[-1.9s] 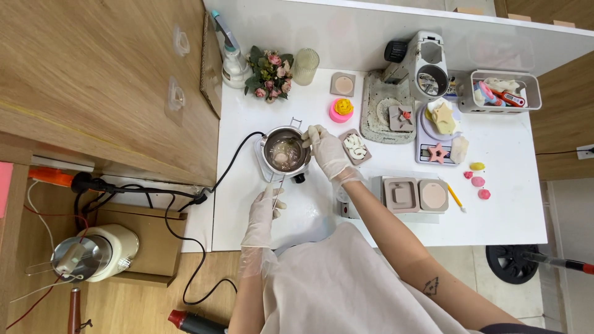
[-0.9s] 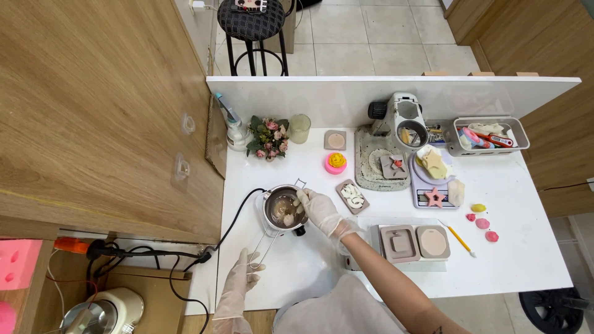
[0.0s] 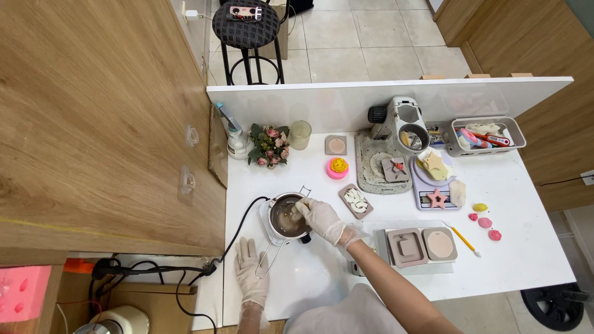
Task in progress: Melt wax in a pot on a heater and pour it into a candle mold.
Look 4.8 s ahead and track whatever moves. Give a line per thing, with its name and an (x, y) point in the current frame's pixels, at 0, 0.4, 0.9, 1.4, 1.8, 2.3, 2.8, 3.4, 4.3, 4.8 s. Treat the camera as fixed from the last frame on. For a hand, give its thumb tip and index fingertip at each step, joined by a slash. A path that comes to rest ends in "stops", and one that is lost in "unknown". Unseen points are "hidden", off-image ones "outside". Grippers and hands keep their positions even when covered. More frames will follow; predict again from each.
small gold spoon: (297, 210) (301, 207) (303, 218) (306, 217) (305, 222) (301, 221) (314, 223) (319, 224) (313, 223) (310, 221)
left hand: (265, 254)/(252, 240) (266, 255)/(251, 241) (263, 259)/(250, 245) (260, 264)/(247, 249) (260, 264)/(247, 250) (265, 265)/(252, 252) (274, 260)/(263, 246) (273, 256)/(265, 241) (266, 265)/(257, 256) (297, 261)/(269, 247)
right hand: (298, 205)/(296, 211) (302, 202)/(302, 206) (304, 212)/(304, 216) (306, 210)/(306, 219) (305, 216)/(307, 220) (304, 215)/(303, 219) (319, 224)/(316, 223) (322, 223)/(321, 224) (315, 220)/(312, 219) (308, 219)/(309, 223)

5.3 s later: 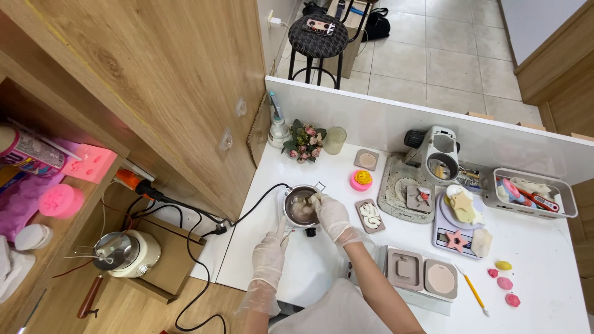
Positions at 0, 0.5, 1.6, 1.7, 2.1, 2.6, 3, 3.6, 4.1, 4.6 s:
right hand: (314, 198)/(315, 198) (313, 200)/(314, 199) (315, 199)/(316, 199) (318, 199)/(319, 205) (315, 204)/(315, 203) (311, 208)/(311, 210) (318, 206)/(318, 211) (313, 207)/(316, 209) (312, 206)/(310, 215) (317, 204)/(319, 211)

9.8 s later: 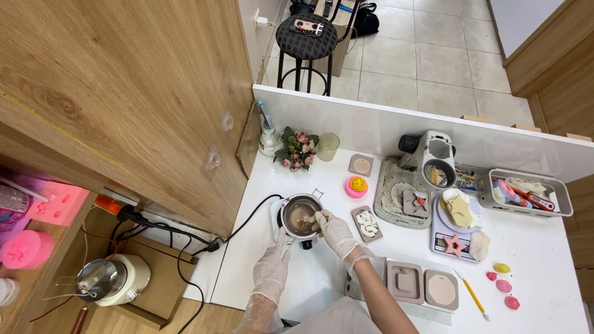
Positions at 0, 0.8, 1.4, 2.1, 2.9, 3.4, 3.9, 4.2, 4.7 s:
small gold spoon: (317, 219) (317, 220) (316, 221) (312, 211) (305, 209) (308, 211) (306, 211) (309, 212) (312, 209)
right hand: (317, 215)/(313, 223) (316, 215)/(313, 222) (313, 216)/(310, 220) (313, 205)/(311, 210) (306, 203)/(307, 207) (305, 207)/(308, 210) (302, 208)/(304, 207) (309, 207)/(309, 207) (313, 204)/(311, 211)

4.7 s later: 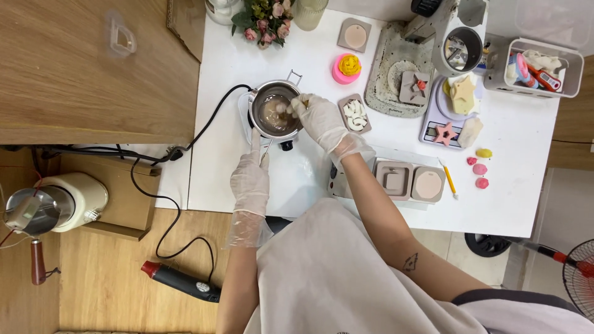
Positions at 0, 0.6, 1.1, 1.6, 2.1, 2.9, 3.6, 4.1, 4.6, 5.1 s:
steel melting pot with wire handle: (277, 110) (276, 111) (277, 116) (275, 119) (274, 120) (273, 122) (276, 140) (334, 171) (362, 185) (363, 180)
small gold spoon: (293, 107) (295, 112) (297, 111) (285, 124) (291, 109) (302, 118) (334, 135) (370, 173) (390, 183) (393, 177)
left hand: (267, 158)/(255, 139) (268, 159)/(252, 132) (268, 161)/(255, 135) (264, 164)/(250, 137) (262, 165)/(249, 137) (267, 169)/(250, 143) (275, 173)/(274, 193) (322, 210)/(314, 234) (348, 224)/(339, 249) (352, 223)/(337, 243)
right hand: (294, 100)/(293, 108) (296, 107)/(292, 115) (296, 106)/(296, 114) (282, 122)/(278, 126) (288, 106)/(289, 107) (313, 110)/(301, 115) (362, 118)/(343, 131) (399, 152)/(380, 167) (422, 162)/(399, 176) (423, 158)/(402, 169)

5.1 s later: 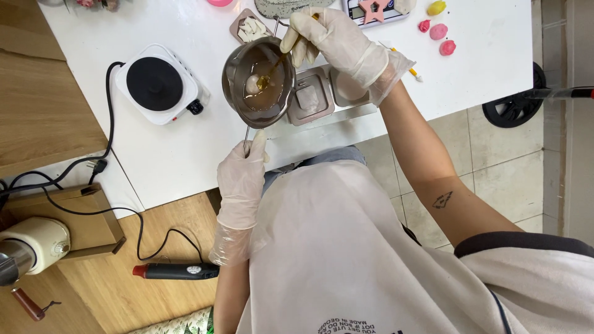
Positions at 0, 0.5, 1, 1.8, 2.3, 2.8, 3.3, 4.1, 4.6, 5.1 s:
steel melting pot with wire handle: (259, 83) (260, 79) (261, 78) (261, 76) (261, 76) (263, 75) (265, 74) stops
left hand: (264, 134)/(265, 162) (265, 132)/(264, 155) (267, 133)/(261, 153) stops
right hand: (294, 18)/(290, 48) (299, 14)/(293, 48) (302, 11)/(295, 46) (303, 9)/(293, 42) (302, 11)/(294, 43) (307, 12)/(298, 42) (310, 12)/(300, 41) (316, 14)/(302, 42) stops

